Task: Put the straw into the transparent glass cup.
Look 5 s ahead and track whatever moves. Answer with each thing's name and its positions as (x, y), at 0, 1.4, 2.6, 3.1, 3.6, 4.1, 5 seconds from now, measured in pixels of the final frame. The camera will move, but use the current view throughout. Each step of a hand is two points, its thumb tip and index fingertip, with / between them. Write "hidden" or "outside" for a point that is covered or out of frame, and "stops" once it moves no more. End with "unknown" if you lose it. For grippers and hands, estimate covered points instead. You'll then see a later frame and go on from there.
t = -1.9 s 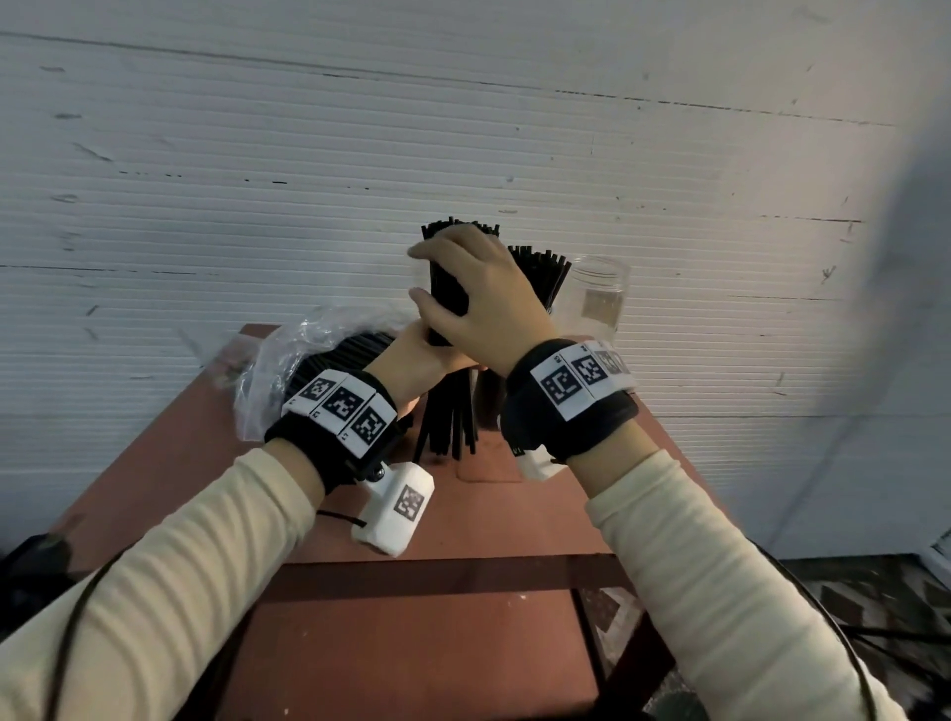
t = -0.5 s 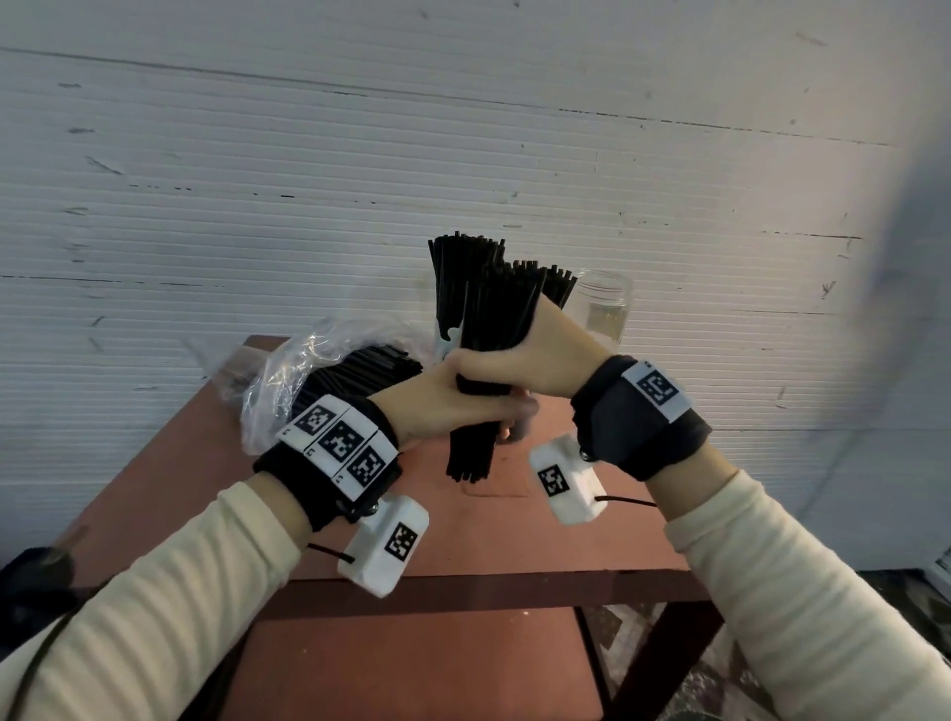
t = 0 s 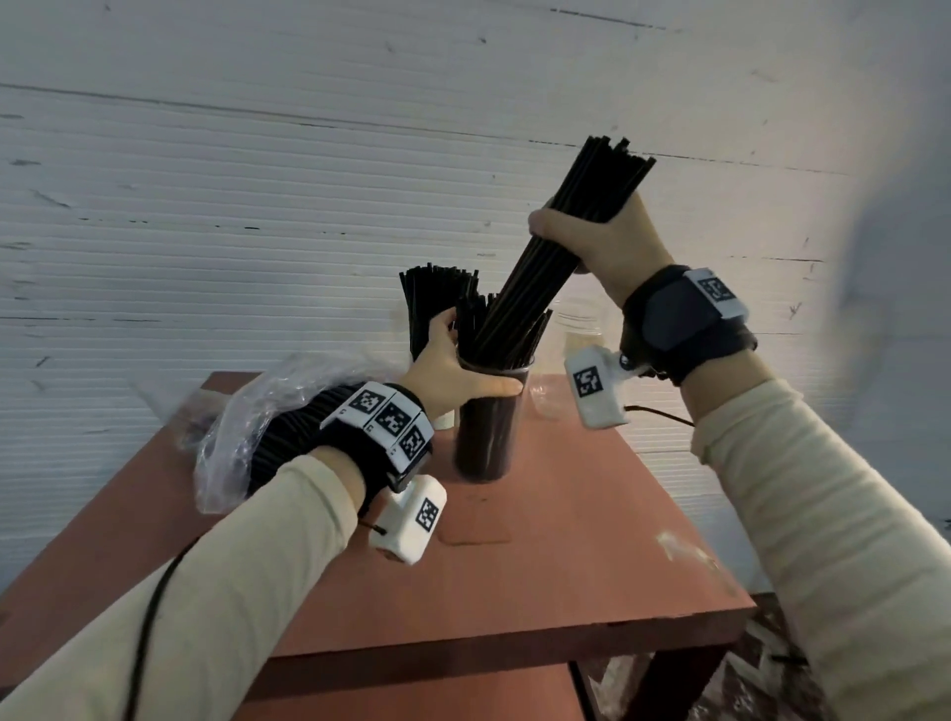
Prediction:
bundle of black straws: (547, 260) (489, 357) (485, 364) hidden hidden hidden hidden
bundle of black straws: hidden hidden hidden hidden hidden (300, 440) (378, 422)
transparent glass cup: (487, 421) (487, 421) (489, 428) (459, 450) stops
clear plastic bag of black straws: (282, 428) (282, 428) (282, 428) (282, 428) (275, 457) (273, 448) (283, 436)
left hand: (519, 386)/(462, 315) (512, 387)/(483, 341) (513, 387)/(472, 334) (301, 354)/(322, 330) (264, 405)/(303, 371) (256, 399)/(293, 363) (370, 459)/(386, 406)
right hand: (526, 220)/(546, 222) (483, 276)/(477, 244) (470, 311)/(463, 276) (352, 380)/(355, 383) (291, 467)/(278, 423) (308, 455)/(277, 438) (408, 442)/(363, 427)

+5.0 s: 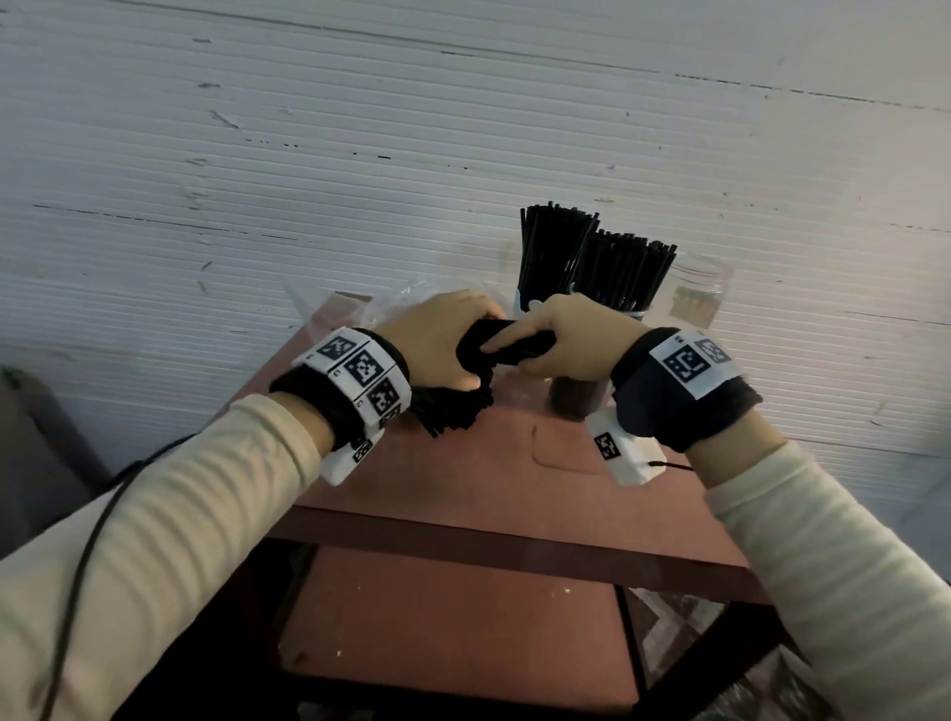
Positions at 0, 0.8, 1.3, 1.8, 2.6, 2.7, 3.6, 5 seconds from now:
bundle of black straws: (493, 343) (541, 350) (532, 337) (529, 341) (613, 267) (636, 236) (647, 198) (590, 291)
transparent glass cup: (585, 375) (585, 375) (585, 375) (585, 375) (585, 375) (585, 375) (603, 349) (596, 353)
left hand: (482, 376)/(500, 331) (595, 357)/(575, 368) (554, 336)/(561, 328) (566, 363)/(551, 389) (623, 334)/(554, 265) (625, 330)/(548, 247) (605, 340)/(584, 283) (590, 332)/(576, 281)
right hand: (520, 364)/(481, 345) (524, 287)/(508, 271) (509, 275)/(502, 231) (508, 289)/(507, 252) (586, 238)/(596, 255) (604, 213)/(612, 230) (633, 160)/(651, 184) (617, 256)/(601, 223)

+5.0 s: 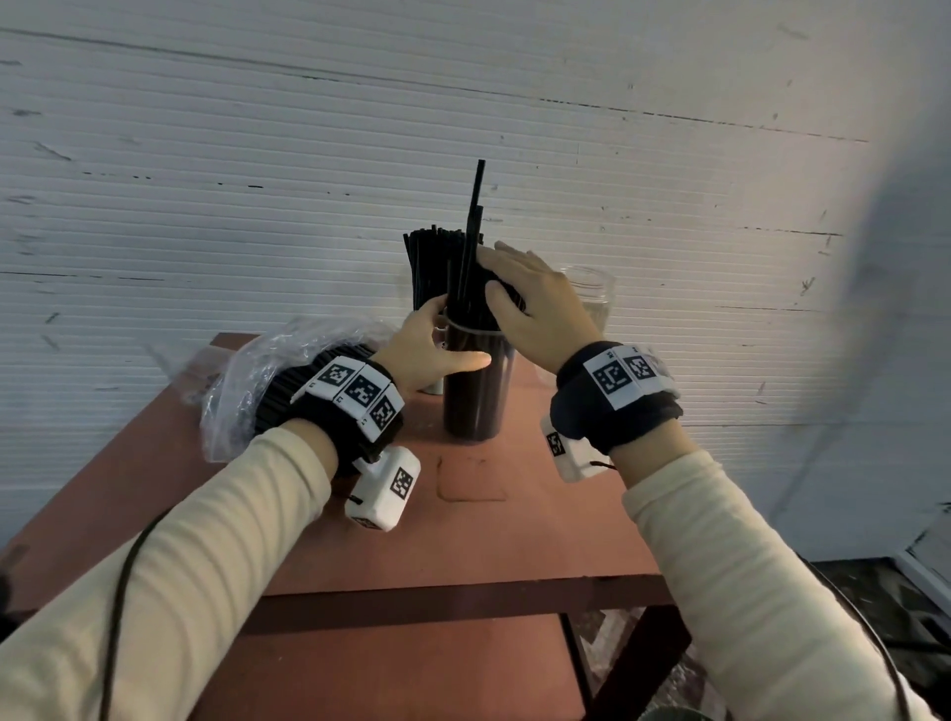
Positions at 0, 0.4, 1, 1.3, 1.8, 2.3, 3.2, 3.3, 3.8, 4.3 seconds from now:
transparent glass cup: (477, 382) (474, 380) (469, 382) (470, 382) (470, 385) (468, 383) (456, 397) stops
clear plastic bag of black straws: (279, 387) (279, 387) (279, 387) (279, 387) (279, 387) (279, 387) (279, 387) (279, 387) (252, 414) (250, 411)
left hand: (483, 355)/(465, 304) (492, 358)/(450, 309) (492, 360)/(449, 309) (494, 359)/(449, 309) (493, 360)/(449, 310) (493, 360)/(448, 310) (403, 337)/(414, 295) (336, 313)/(360, 294) (261, 376)/(295, 337) (265, 368)/(294, 332)
right hand: (494, 279)/(477, 246) (470, 213)/(485, 136) (501, 258)/(492, 209) (510, 260)/(498, 212) (484, 266)/(491, 215) (470, 260)/(454, 191) (427, 259)/(424, 241) (383, 298)/(381, 302) (292, 427)/(276, 397) (313, 430)/(297, 416)

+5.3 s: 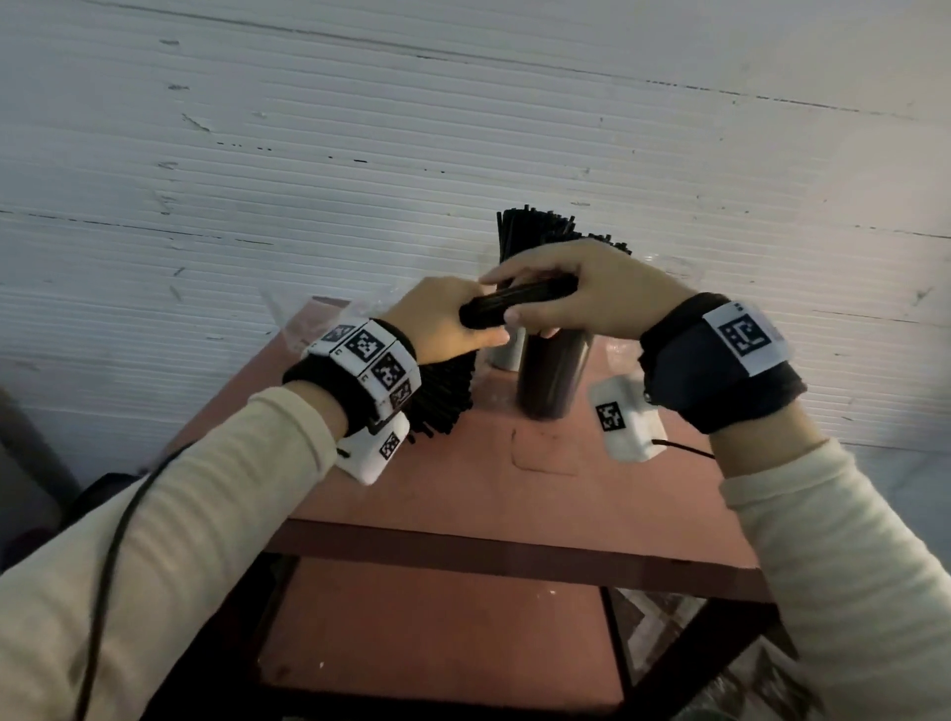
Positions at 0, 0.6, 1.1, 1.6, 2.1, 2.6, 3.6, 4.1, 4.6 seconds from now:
bundle of black straws: (490, 308) (511, 351) (502, 340) (502, 351) (551, 326) (653, 185) (618, 174) (596, 234) (591, 235)
left hand: (511, 331)/(497, 321) (570, 342)/(553, 349) (532, 352)/(541, 342) (545, 389)/(538, 390) (596, 370)/(567, 385) (606, 332)/(523, 241) (591, 323)/(587, 296) (590, 338)/(563, 277) (580, 341)/(552, 285)
right hand: (507, 312)/(482, 282) (503, 261)/(498, 249) (484, 278)/(482, 248) (488, 293)/(474, 280) (504, 338)/(518, 313) (613, 177)/(626, 188) (590, 166)/(612, 189) (562, 219)/(588, 239) (571, 181)/(602, 112)

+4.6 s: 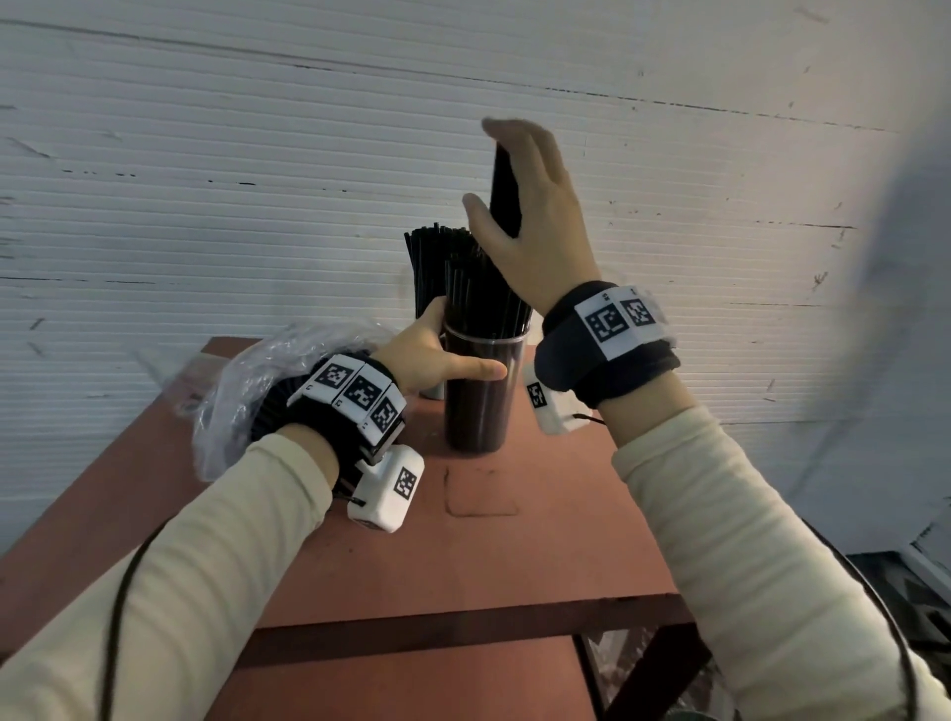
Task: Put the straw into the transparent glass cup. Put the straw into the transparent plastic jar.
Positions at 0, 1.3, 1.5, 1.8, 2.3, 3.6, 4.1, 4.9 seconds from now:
bundle of black straws: (501, 256) (490, 310) (488, 313) (490, 336) hidden hidden hidden hidden
transparent glass cup: (481, 392) (479, 396) (477, 397) (477, 398) (480, 400) (490, 395) (521, 365) (510, 340)
left hand: (505, 368)/(472, 307) (506, 369)/(468, 312) (505, 369)/(468, 313) (503, 369)/(466, 310) (511, 373)/(471, 313) (509, 371)/(472, 318) (455, 308)/(411, 277) (474, 324)/(431, 320)
right hand: (471, 199)/(495, 123) (485, 242)/(480, 201) (484, 246)/(479, 208) (508, 255)/(492, 234) (507, 295)/(478, 262) (482, 335)/(543, 263) (496, 320)/(525, 300) (542, 294)/(581, 258)

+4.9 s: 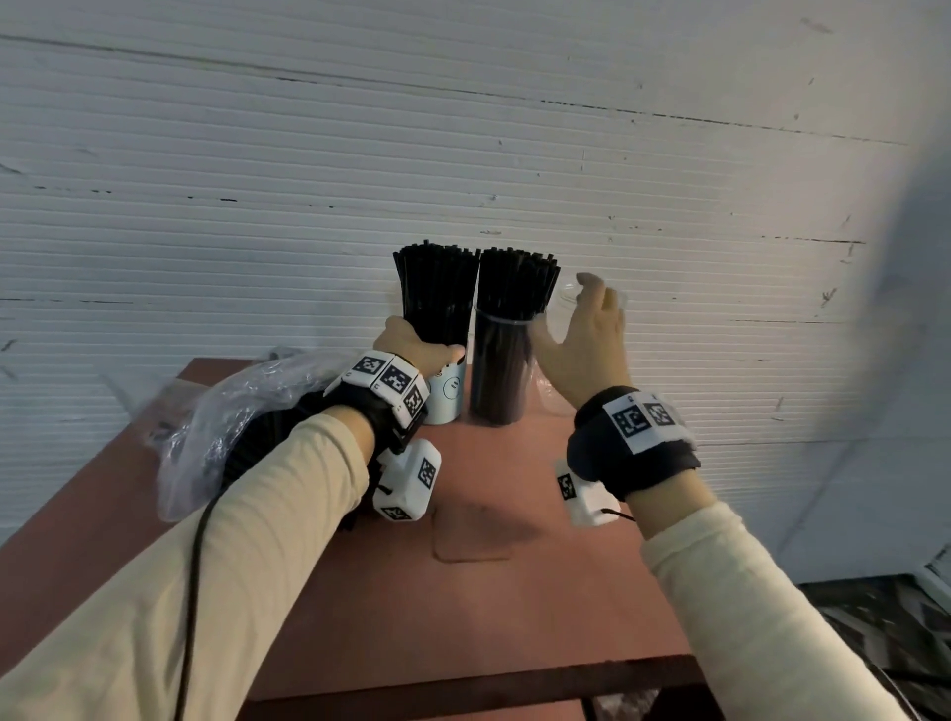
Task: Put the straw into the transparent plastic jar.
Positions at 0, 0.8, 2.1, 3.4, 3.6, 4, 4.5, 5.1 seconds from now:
bundle of black straws: hidden hidden hidden (276, 425) (285, 418) (313, 406) (378, 399) (402, 414)
transparent plastic jar: (572, 346) (572, 373) (438, 420) stops
clear plastic bag of black straws: (245, 431) (245, 431) (244, 461) (196, 464) (196, 462) (212, 481) (189, 507) (189, 507)
left hand: (466, 346)/(422, 341) (431, 320)/(376, 283) (225, 391)/(263, 357) (226, 388)/(259, 347) (225, 387)/(260, 348) (240, 404)/(263, 351) (384, 412)/(386, 403) (464, 430)/(451, 405)
right hand: (538, 316)/(579, 277) (541, 330)/(615, 310) (287, 395)/(297, 392) (288, 441)/(271, 429) (302, 426)/(272, 419) (339, 427)/(298, 414) (380, 433)/(337, 385) (391, 330)/(353, 273)

